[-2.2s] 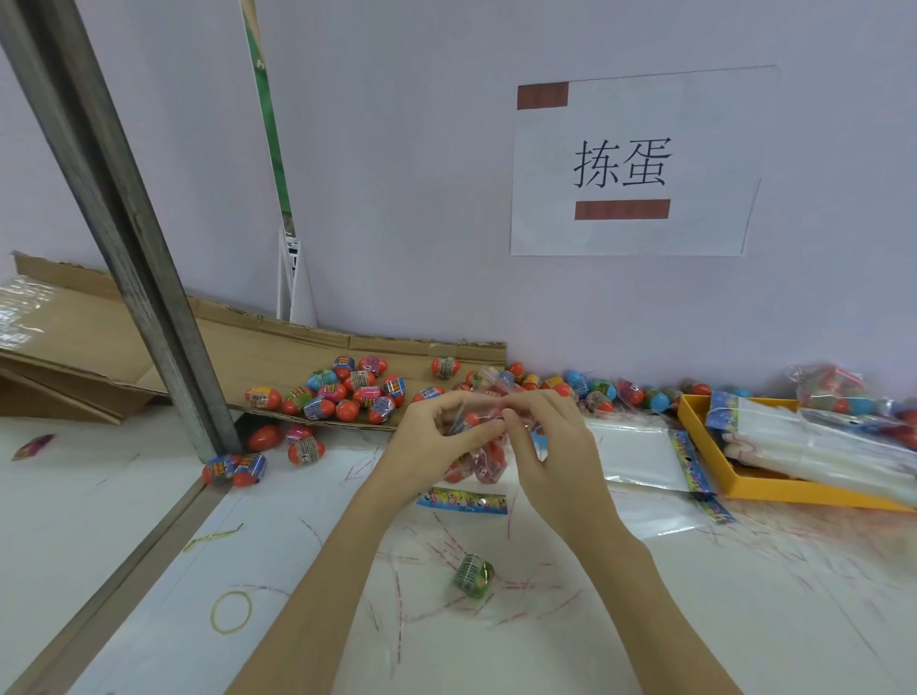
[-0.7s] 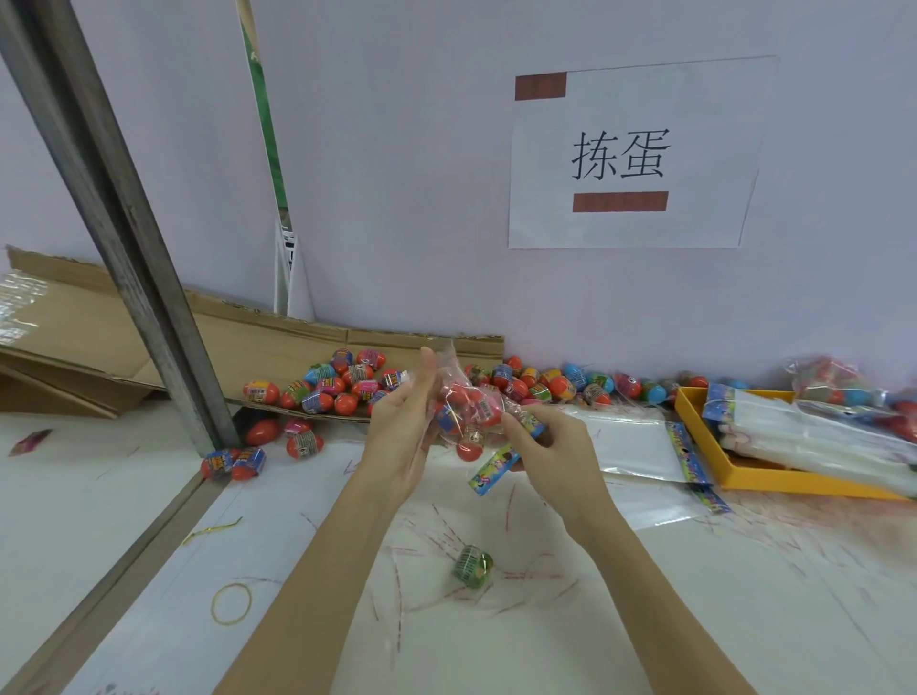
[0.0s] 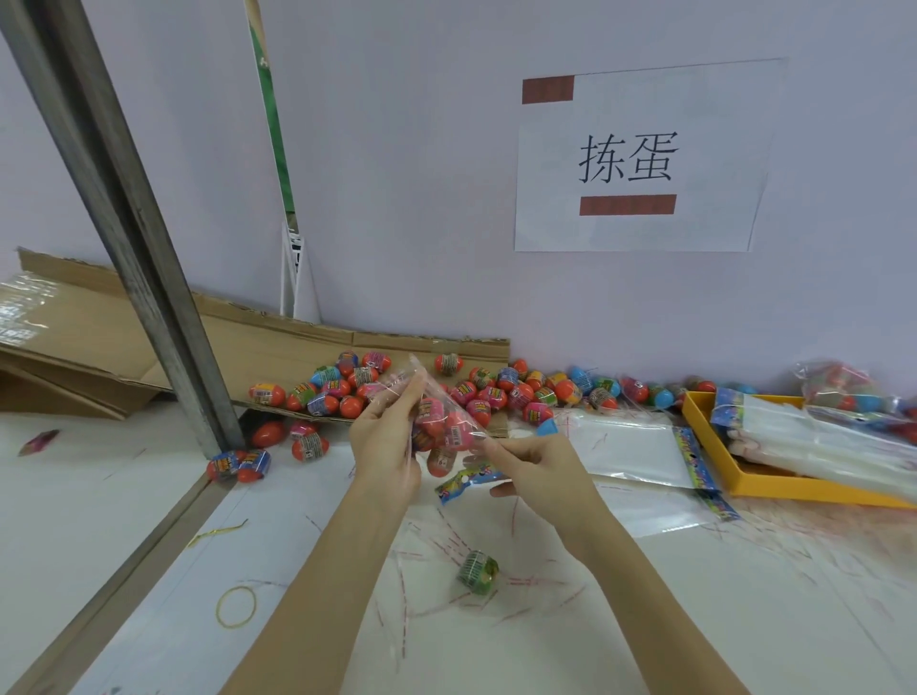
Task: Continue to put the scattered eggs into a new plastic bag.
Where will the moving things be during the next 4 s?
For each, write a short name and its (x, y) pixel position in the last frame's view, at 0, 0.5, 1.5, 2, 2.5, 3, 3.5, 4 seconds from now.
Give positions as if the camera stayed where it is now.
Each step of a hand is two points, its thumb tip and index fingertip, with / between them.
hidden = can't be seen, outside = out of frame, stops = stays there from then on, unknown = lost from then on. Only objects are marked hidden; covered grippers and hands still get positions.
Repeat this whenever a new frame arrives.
clear plastic bag of toy eggs: (447, 428) (492, 456) (527, 436) (526, 436) (522, 424) (509, 428) (504, 446) (504, 442)
left hand: (427, 380)/(421, 378) (468, 362)/(484, 375) (522, 446)/(530, 406) (521, 449)/(518, 399) (500, 427)/(510, 398) (506, 408)/(510, 393) (486, 392)/(495, 395) (474, 389)/(484, 388)
right hand: (482, 435)/(469, 440) (506, 419)/(499, 417) (541, 400)/(533, 404) (544, 398)/(533, 398) (516, 402)/(518, 392) (530, 399)/(524, 395) (542, 395)/(527, 404) (544, 406)/(539, 399)

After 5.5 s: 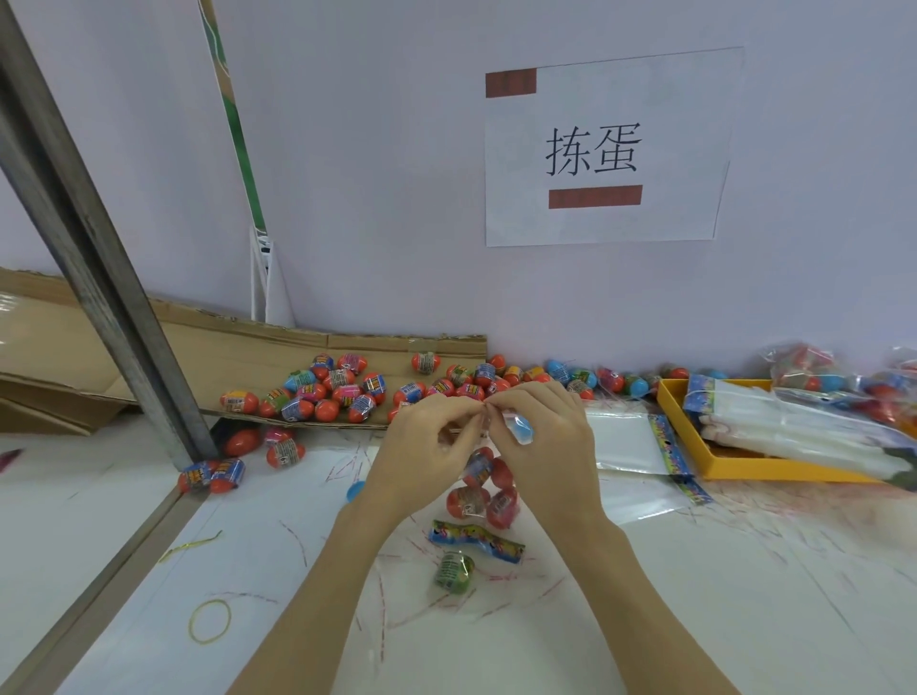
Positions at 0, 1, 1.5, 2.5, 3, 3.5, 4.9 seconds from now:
clear plastic bag of toy eggs: (483, 487) (422, 434) (451, 449) (457, 453) (473, 452) stops
left hand: (478, 415)/(489, 407) (391, 379)/(412, 380) (425, 389)/(441, 391) (433, 392)/(448, 390) (441, 387)/(457, 398) (443, 405)/(450, 401) (425, 414)/(439, 399)
right hand: (491, 413)/(493, 402) (564, 432)/(562, 425) (555, 428)/(539, 431) (531, 419)/(516, 403) (511, 415)/(498, 415) (520, 409)/(513, 403) (513, 415)/(508, 403)

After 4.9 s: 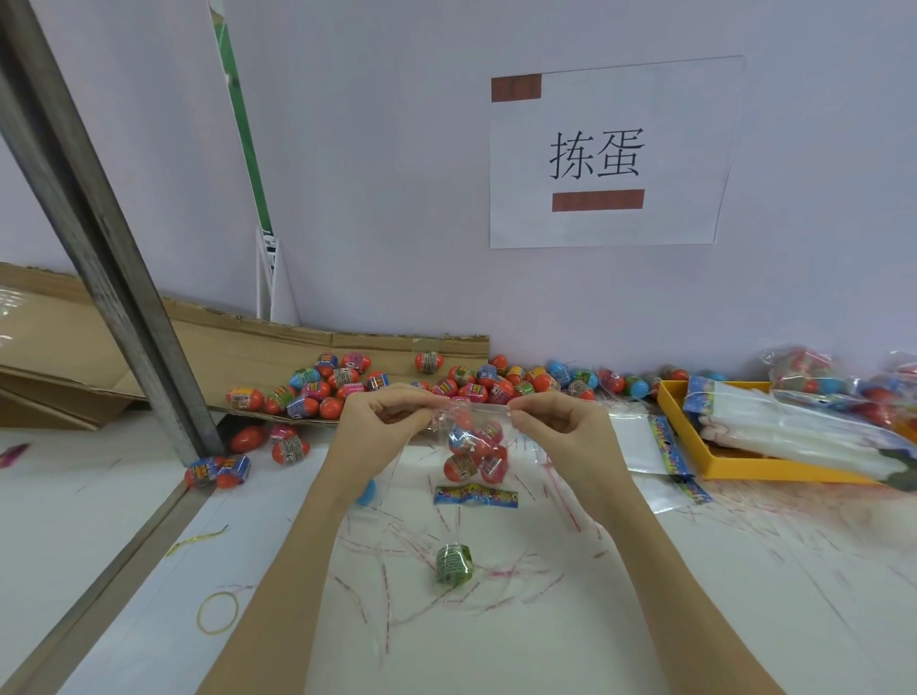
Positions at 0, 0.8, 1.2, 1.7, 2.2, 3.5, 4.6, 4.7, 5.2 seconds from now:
clear plastic bag of toy eggs: (476, 453) (476, 450) (465, 455) (476, 422) (489, 423) (489, 461) (476, 427) (477, 427) (456, 410)
left hand: (429, 412)/(444, 397) (438, 404)/(442, 391) (475, 412)/(473, 400) (449, 384)/(456, 389) (451, 391)/(464, 396) (467, 392)/(472, 412) (441, 376)/(451, 386) (439, 375)/(451, 383) (413, 364)/(428, 375)
right hand: (516, 414)/(511, 402) (515, 405)/(520, 389) (498, 408)/(498, 389) (516, 398)/(501, 404) (526, 384)/(514, 418) (501, 406)/(496, 419) (508, 390)/(495, 401) (511, 387)/(496, 400) (468, 445)/(471, 428)

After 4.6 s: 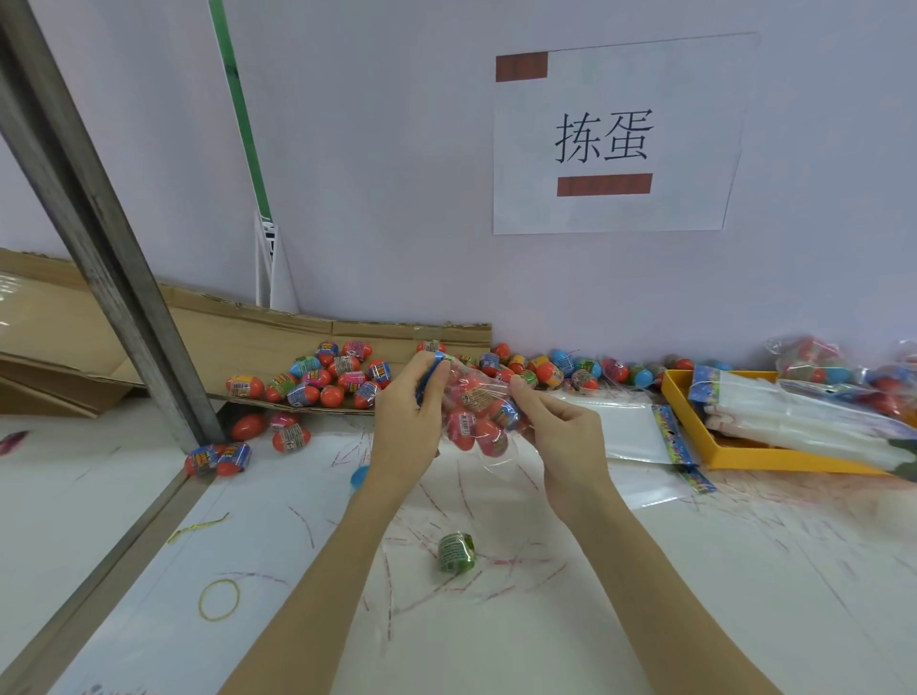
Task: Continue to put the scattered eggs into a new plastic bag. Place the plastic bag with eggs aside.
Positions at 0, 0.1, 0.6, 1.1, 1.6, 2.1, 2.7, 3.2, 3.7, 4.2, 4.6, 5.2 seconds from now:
clear plastic bag of toy eggs: (479, 416) (480, 416) (458, 398) (479, 406) (478, 404) (466, 421) (467, 408) (469, 415) (475, 410) (760, 302) (773, 333) (773, 333)
left hand: (443, 364)/(454, 374) (442, 363)/(454, 371) (415, 352)/(430, 362) (436, 360)/(445, 356) (436, 377)/(445, 377) (450, 377)/(453, 377) (432, 366)/(442, 370) (440, 367)/(450, 381) (425, 371)/(440, 379) (419, 374)/(439, 393) (478, 401)/(487, 395) (447, 383)/(445, 345)
right hand: (512, 378)/(498, 390) (515, 375)/(499, 389) (471, 434)/(473, 416) (516, 381)/(500, 385) (485, 396)/(485, 396) (508, 390)/(479, 403) (483, 399)/(485, 395) (483, 401)/(479, 408) (500, 404)/(492, 410) (570, 382)/(558, 374) (499, 403)/(493, 397) (570, 425)/(562, 428)

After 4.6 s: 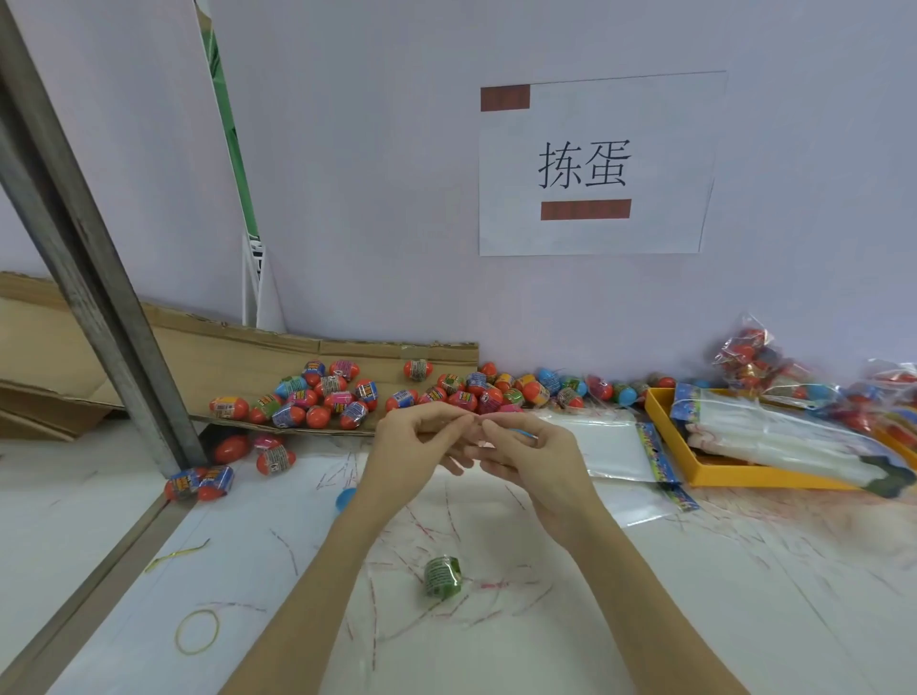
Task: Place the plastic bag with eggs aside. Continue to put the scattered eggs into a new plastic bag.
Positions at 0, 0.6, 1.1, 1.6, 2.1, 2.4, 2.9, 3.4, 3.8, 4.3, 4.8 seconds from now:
empty clear plastic bag with blue header: (609, 449) (608, 446) (484, 434) (451, 454) (444, 468) (451, 435) (461, 422) (462, 432) (449, 420) (474, 431) (467, 407)
left hand: (465, 421)/(473, 415) (434, 403)/(432, 365) (478, 412)/(464, 383) (468, 407)/(456, 416) (469, 409)/(457, 417) (455, 424)/(446, 397) (450, 426)/(440, 382) (467, 451)/(482, 423) (445, 420)/(441, 431) (448, 439)/(467, 399) (448, 414)/(461, 388)
right hand: (486, 424)/(479, 417) (556, 444)/(548, 447) (504, 400)/(482, 399) (506, 400)/(501, 400) (467, 429)/(472, 434) (501, 411)/(498, 409) (487, 416)/(472, 415) (458, 441)/(440, 450) (492, 408)/(464, 416) (549, 417)/(523, 414) (538, 425)/(526, 407)

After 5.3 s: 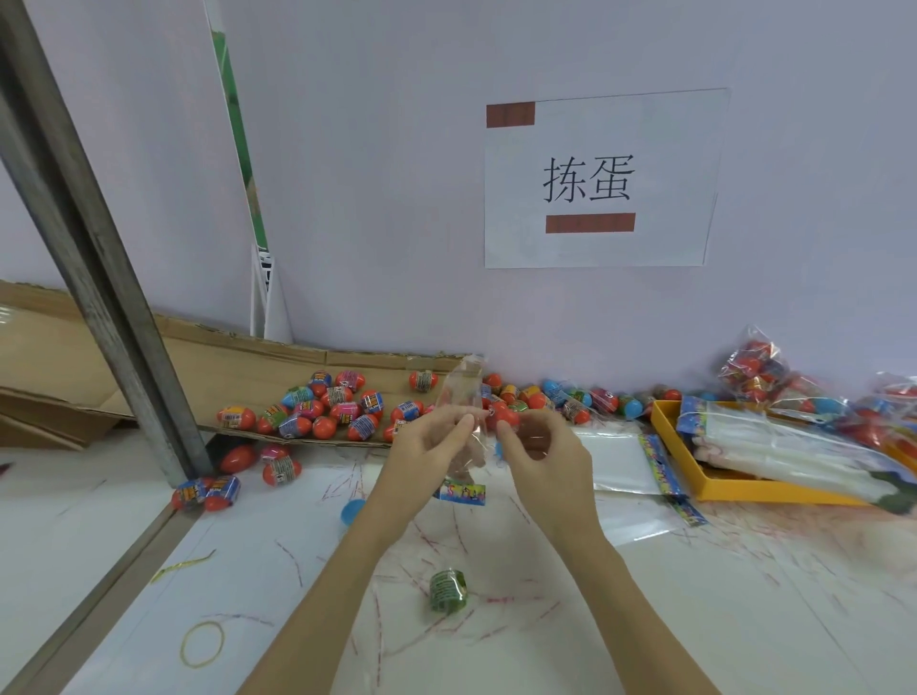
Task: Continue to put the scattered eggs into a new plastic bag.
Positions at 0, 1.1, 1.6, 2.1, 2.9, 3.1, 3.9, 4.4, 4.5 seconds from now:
empty clear plastic bag with blue header: (463, 433) (468, 446) (462, 454) (460, 462) (457, 460) (456, 457) (446, 422) (437, 440) (437, 423)
left hand: (467, 419)/(484, 415) (474, 428)/(482, 423) (475, 425)/(485, 430) (467, 411)/(479, 418) (488, 433)/(488, 409) (492, 443)/(487, 416) (446, 431)/(442, 418) (430, 444)/(429, 424) (432, 428)/(434, 407)
right hand: (498, 422)/(508, 417) (518, 404)/(517, 398) (495, 413)/(499, 400) (523, 404)/(528, 399) (495, 418)/(484, 417) (484, 421)/(487, 415) (501, 415)/(489, 399) (524, 429)/(506, 421) (526, 434)/(509, 422)

